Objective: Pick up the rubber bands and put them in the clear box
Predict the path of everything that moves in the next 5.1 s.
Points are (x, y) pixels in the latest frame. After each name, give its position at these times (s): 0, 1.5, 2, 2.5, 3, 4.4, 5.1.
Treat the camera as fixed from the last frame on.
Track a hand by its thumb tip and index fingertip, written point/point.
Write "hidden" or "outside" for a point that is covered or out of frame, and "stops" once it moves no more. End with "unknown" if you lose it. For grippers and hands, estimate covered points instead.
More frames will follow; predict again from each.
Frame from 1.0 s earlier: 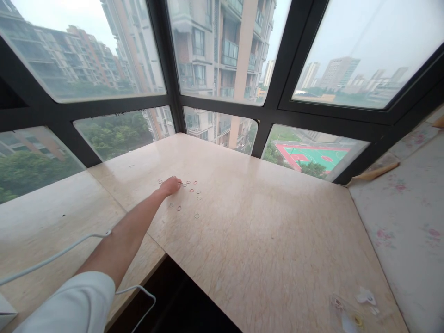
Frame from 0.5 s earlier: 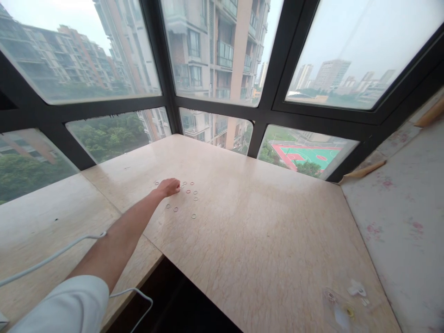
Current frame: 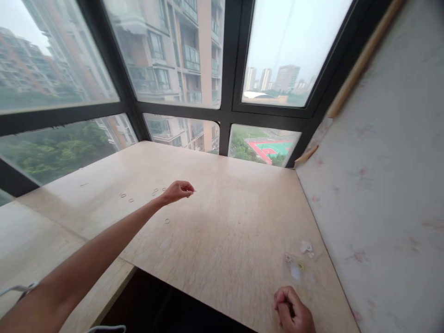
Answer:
yellow rubber band: (194, 191) (296, 255) hidden hidden hidden hidden hidden
green rubber band: (167, 221) (167, 221) (167, 221) (167, 221) (167, 221) (292, 264) hidden
left hand: (193, 193)/(192, 193) (289, 254)/(296, 253) (247, 264)/(253, 262) (205, 279)/(215, 278) (205, 288)/(210, 286) (206, 282)/(214, 280) (206, 274)/(213, 275)

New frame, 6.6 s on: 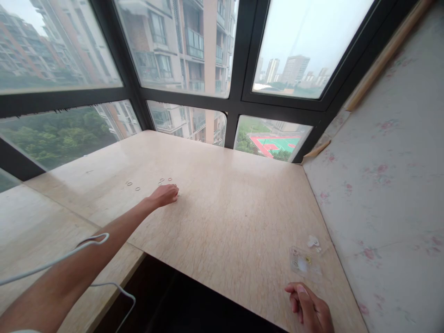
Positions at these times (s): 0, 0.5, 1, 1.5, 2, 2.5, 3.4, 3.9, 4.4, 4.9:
light green rubber band: (177, 195) (211, 206) (296, 249) (302, 258) (303, 260) hidden hidden hidden hidden hidden
green rubber band: (175, 187) (175, 187) (175, 187) (175, 187) (175, 187) (175, 187) (175, 187) (174, 187) (181, 197) (220, 214)
left hand: (175, 195)/(174, 197) (210, 206)/(208, 206) (291, 252)/(290, 253) (298, 260)/(298, 262) (298, 260)/(300, 263) (271, 240)/(273, 240) (214, 297)/(226, 275) (215, 294)/(224, 275) (214, 296)/(223, 275) (212, 289)/(225, 273)
right hand: (297, 288)/(285, 293) (299, 285)/(286, 291) (299, 283)/(286, 291) (299, 285)/(287, 292) (299, 285)/(286, 292) (297, 287)/(286, 292) (198, 213)/(199, 217) (172, 189)/(175, 188) (181, 199)/(183, 197) (219, 213)/(222, 219)

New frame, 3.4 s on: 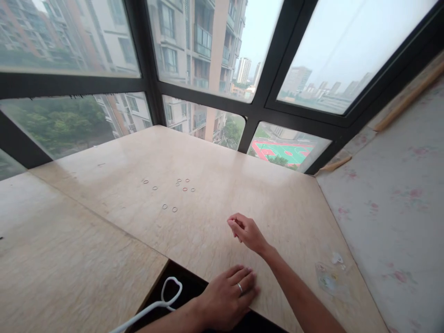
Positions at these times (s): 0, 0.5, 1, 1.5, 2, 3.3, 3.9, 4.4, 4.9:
green rubber band: (193, 190) (192, 189) (200, 200) (248, 223) (331, 279) hidden hidden hidden hidden
green rubber band: (164, 206) (164, 206) (164, 206) (164, 206) (164, 206) hidden hidden (166, 206) (228, 201)
left hand: (251, 313)/(261, 289) (249, 309)/(256, 288) (249, 311)/(257, 288) (245, 303)/(259, 287) (247, 299)/(263, 287) (186, 209)/(184, 201) (165, 208)/(169, 200) (165, 210)/(168, 206) (233, 202)/(229, 199)
right hand: (230, 221)/(228, 225) (193, 191)/(194, 190) (202, 202)/(203, 200) (249, 221)/(251, 228) (335, 283)/(327, 278) unknown

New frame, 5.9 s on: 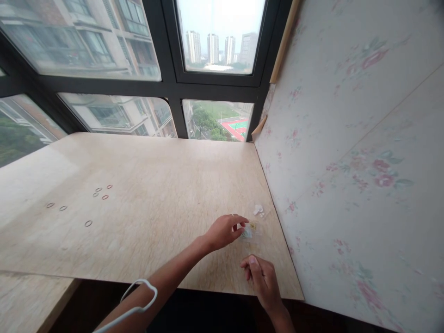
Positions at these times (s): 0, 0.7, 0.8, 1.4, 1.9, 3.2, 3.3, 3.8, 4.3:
green rubber band: (96, 194) (96, 194) (96, 194) (96, 194) (96, 201) (118, 212) (130, 214) (224, 224) (242, 233)
left hand: (243, 230)/(249, 225) (186, 259)/(195, 257) (171, 263)/(180, 261) (158, 280)/(164, 275) unknown
right hand: (251, 259)/(242, 270) (246, 261)/(241, 270) (241, 259)/(237, 270) (99, 215)/(103, 211) (88, 204)/(93, 200) (110, 209)/(112, 209) (122, 210)/(126, 212) (222, 227)/(225, 221) (241, 232)/(240, 231)

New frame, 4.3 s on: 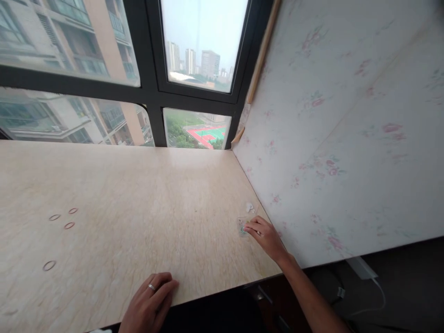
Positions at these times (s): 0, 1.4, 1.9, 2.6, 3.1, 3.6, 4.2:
green rubber band: outside outside outside (164, 212) (243, 222) hidden hidden
left hand: (170, 292)/(178, 284) outside outside (161, 211)/(156, 214) (242, 223)/(242, 225) (246, 224)/(248, 222) (218, 220)/(220, 214)

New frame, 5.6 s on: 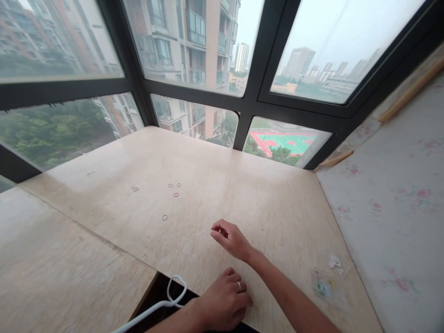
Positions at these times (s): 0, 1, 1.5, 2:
dark red rubber band: (164, 217) (165, 220) (194, 225) (263, 232)
left hand: (244, 309)/(248, 307) (246, 311)/(239, 307) (241, 309)/(245, 306) (241, 297)/(248, 302)
right hand: (213, 233)/(213, 233) (165, 221)/(167, 221) (196, 225)/(198, 222) (263, 231)/(264, 238)

